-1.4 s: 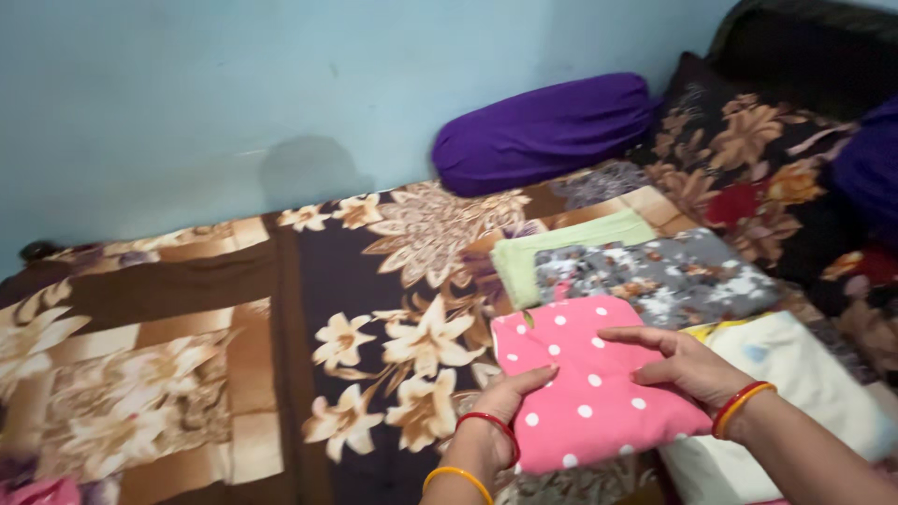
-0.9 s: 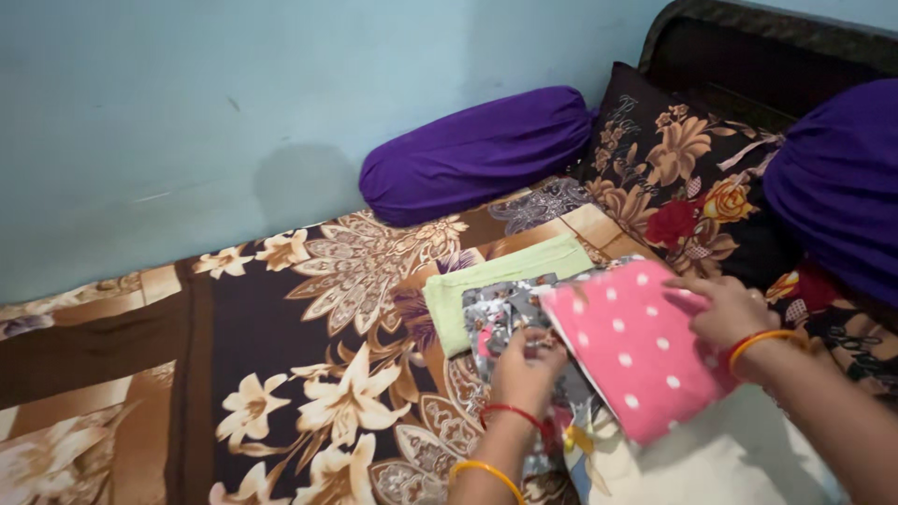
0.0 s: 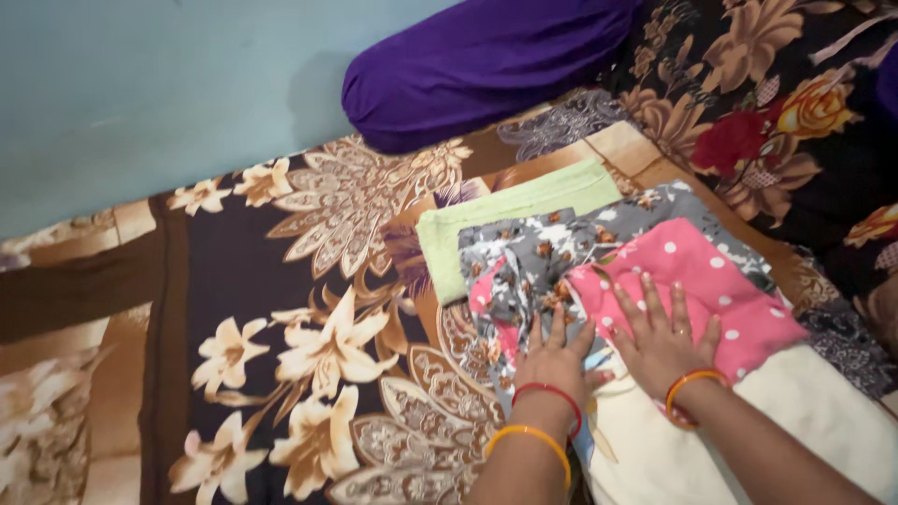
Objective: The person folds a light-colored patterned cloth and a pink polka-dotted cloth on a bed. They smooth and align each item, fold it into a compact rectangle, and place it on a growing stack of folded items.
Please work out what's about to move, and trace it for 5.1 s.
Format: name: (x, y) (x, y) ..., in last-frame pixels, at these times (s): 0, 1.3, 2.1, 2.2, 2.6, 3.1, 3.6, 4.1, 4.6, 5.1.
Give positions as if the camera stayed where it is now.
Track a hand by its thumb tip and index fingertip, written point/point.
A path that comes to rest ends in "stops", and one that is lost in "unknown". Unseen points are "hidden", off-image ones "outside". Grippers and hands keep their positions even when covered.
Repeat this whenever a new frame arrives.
pink polka-dot garment with flower print: outside outside outside outside (14, 504) (139, 481) outside hidden hidden hidden
left hand: (612, 379)/(594, 319) outside outside outside outside outside unknown
right hand: (614, 333)/(621, 287) outside/(15, 501) outside outside (76, 460)/(64, 444) outside unknown

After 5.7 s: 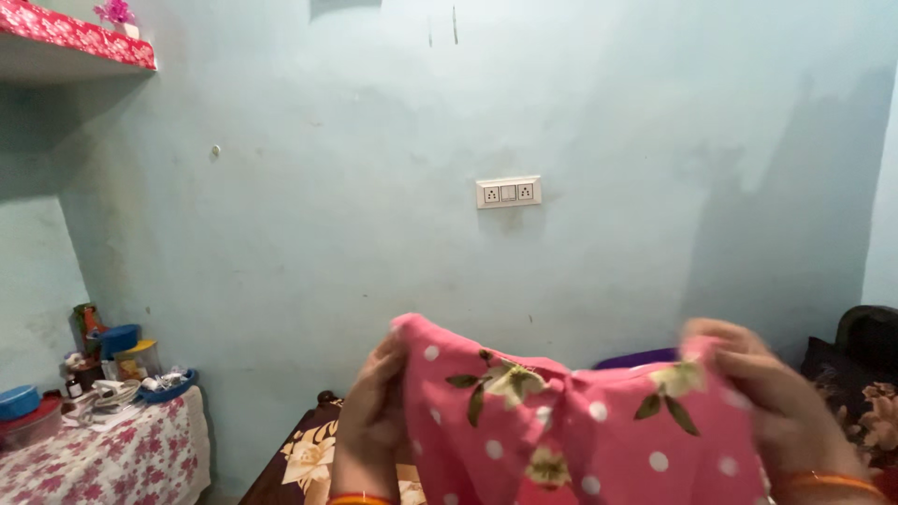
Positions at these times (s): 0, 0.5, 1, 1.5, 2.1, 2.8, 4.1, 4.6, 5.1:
pink polka-dot garment with flower print: (575, 435) (531, 409) (555, 413) (515, 408) (515, 404) (530, 442) outside outside outside
left hand: (414, 344)/(425, 340) (479, 331)/(474, 331) (527, 308)/(537, 317) (469, 308)/(478, 308) (462, 315)/(471, 307) (488, 334)/(497, 332) outside/(430, 504) outside outside
right hand: (667, 361)/(663, 371) (580, 333)/(579, 343) (542, 327)/(522, 297) (549, 367)/(539, 346) (562, 309)/(565, 298) (569, 399)/(499, 368) outside/(554, 481) outside outside

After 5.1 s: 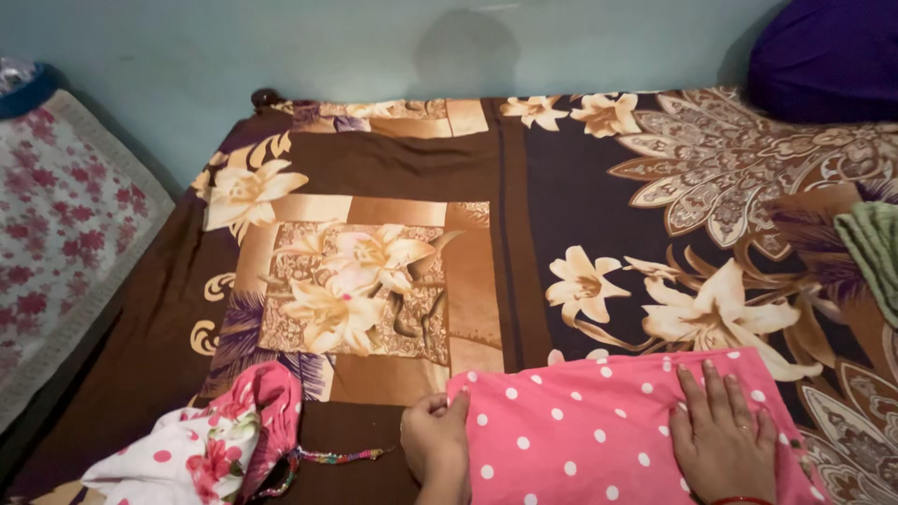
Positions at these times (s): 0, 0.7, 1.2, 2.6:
pink polka-dot garment with flower print: (610, 432) (612, 442) (622, 443) (637, 442)
left hand: (463, 394)/(441, 401) (461, 404)/(455, 395) outside/(536, 493) (521, 457)/(517, 444)
right hand: (677, 414)/(689, 371) (663, 421)/(681, 360) outside/(659, 467) (775, 470)/(761, 447)

